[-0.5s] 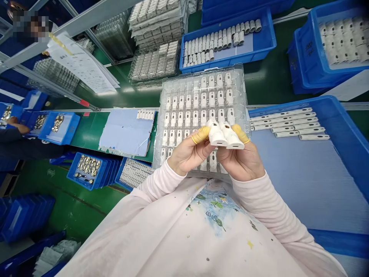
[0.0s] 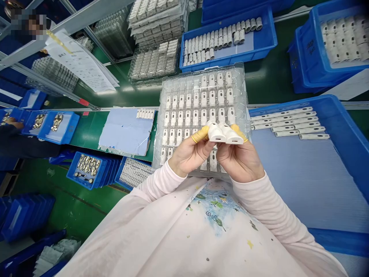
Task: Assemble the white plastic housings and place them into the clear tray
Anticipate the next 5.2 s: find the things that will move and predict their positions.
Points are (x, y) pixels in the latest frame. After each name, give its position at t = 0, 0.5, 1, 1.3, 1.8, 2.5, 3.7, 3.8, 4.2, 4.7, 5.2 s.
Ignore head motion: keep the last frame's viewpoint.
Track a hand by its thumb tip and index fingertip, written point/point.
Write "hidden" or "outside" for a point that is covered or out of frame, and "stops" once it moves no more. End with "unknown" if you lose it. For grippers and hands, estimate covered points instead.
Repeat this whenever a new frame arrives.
white plastic housing: (216, 132) (214, 134) (215, 139) (214, 137) (206, 130) (203, 129) (209, 144) (211, 147) (213, 148) (214, 149) (214, 146)
white plastic housing: (231, 134) (228, 136) (231, 142) (228, 138) (217, 130) (212, 128) (225, 145) (227, 148) (230, 147) (231, 148) (230, 145)
left hand: (204, 130)/(212, 122) (204, 130)/(209, 124) (211, 133)/(214, 127) (210, 131)/(210, 129) (205, 125)/(204, 122) (202, 125)/(201, 123) (202, 138)/(206, 134) (203, 140)/(207, 136) (211, 142)/(207, 138) (211, 143)/(210, 138) (209, 138)/(210, 136)
right hand: (231, 124)/(228, 126) (227, 124)/(224, 126) (238, 130)/(230, 134) (235, 126)/(223, 124) (223, 122)/(217, 118) (214, 121)/(213, 119) (230, 135)/(219, 133) (233, 137)/(220, 135) (236, 134)/(223, 139) (238, 136)/(224, 147) (235, 132)/(223, 139)

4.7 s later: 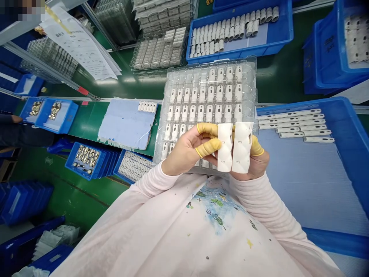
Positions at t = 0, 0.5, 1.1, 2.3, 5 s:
white plastic housing: (225, 147) (224, 143) (222, 139) (223, 137) (207, 123)
white plastic housing: (242, 147) (241, 144) (237, 140) (236, 137) (215, 123)
left hand: (225, 140)/(219, 135) (222, 135)/(220, 133) (218, 130)/(220, 128) (224, 129)/(217, 127) (204, 120)/(207, 117)
right hand: (253, 135)/(233, 146) (249, 130)/(233, 137) (242, 127)/(224, 129) (231, 124)/(227, 136) (216, 116)/(212, 114)

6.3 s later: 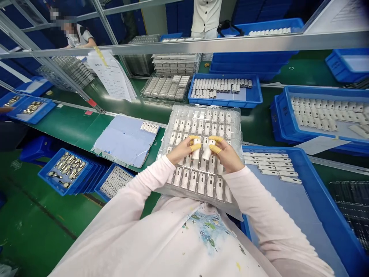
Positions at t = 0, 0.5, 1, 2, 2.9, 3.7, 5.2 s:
white plastic housing: (197, 148) (194, 110) stops
white plastic housing: (208, 149) (201, 112) (200, 114) (203, 113) stops
white plastic housing: hidden hidden hidden hidden hidden (247, 159) (203, 173)
white plastic housing: hidden hidden hidden hidden hidden (251, 157) (210, 172)
left hand: (202, 145)/(200, 139) (204, 102)/(201, 100) (204, 107)/(200, 104) (162, 147)/(159, 138) (161, 148)/(158, 140) (163, 148)/(160, 139) (207, 165)/(207, 167)
right hand: (208, 144)/(209, 138) (202, 104)/(204, 103) (198, 112)/(201, 108) (259, 158)/(262, 157) (242, 146)/(245, 145) (244, 153)/(243, 154) (198, 159)/(196, 141)

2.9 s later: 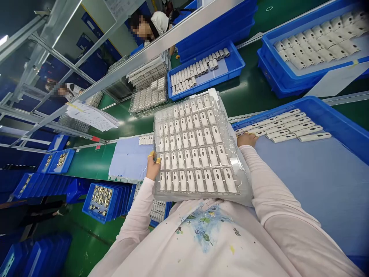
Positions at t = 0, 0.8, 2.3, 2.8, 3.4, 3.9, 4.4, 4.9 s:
white plastic housing: hidden (247, 135) (183, 175) (188, 183) (176, 190) (181, 198) (181, 196) (178, 174)
white plastic housing: hidden (250, 132) (187, 173) (189, 178) (173, 194) (178, 205) (179, 202) (191, 175)
left hand: (159, 158)/(154, 151) (160, 157)/(155, 150) (183, 167)/(191, 166) (186, 173)/(197, 168) (180, 203)/(187, 182) (190, 212)/(193, 196) (186, 208)/(195, 192) (183, 179)/(180, 170)
right hand: (237, 123)/(241, 121) (240, 131)/(241, 131) (174, 163)/(167, 147) (171, 157)/(172, 140) (175, 200)/(161, 180) (179, 211)/(165, 193) (181, 207)/(167, 189) (188, 173)/(192, 171)

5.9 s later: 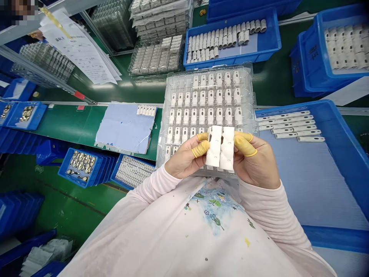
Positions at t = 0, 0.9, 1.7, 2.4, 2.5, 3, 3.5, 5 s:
white plastic housing: (214, 146) (215, 147) (213, 147) (216, 149) (217, 148) (218, 135) (215, 130) (182, 80)
white plastic housing: (227, 148) (231, 150) (228, 150) (230, 152) (230, 150) (236, 135) (232, 131) (188, 81)
left hand: (212, 141)/(212, 140) (211, 143)/(210, 139) (215, 142)/(208, 137) (212, 140)/(213, 142) (213, 141)/(212, 140) (201, 135)/(211, 126) (201, 129)/(206, 127) (180, 82)/(182, 75)
right hand: (233, 137)/(234, 148) (235, 140)/(227, 141) (236, 143)/(227, 137) (233, 141)/(224, 140) (234, 139)/(223, 135) (226, 125)/(231, 127) (224, 124)/(224, 125) (183, 78)/(187, 74)

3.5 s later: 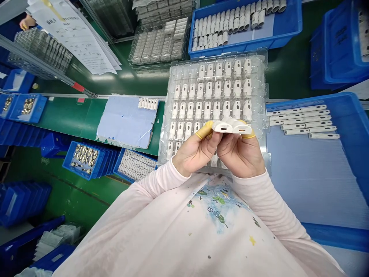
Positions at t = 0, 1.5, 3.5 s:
white plastic housing: (223, 126) (186, 70) (191, 74)
white plastic housing: (241, 127) (193, 70) (198, 72)
left hand: (207, 125)/(213, 122) (185, 72)/(186, 65) (188, 72)/(183, 70)
right hand: (232, 119)/(233, 120) (187, 68)/(192, 62) (274, 113)/(281, 112)

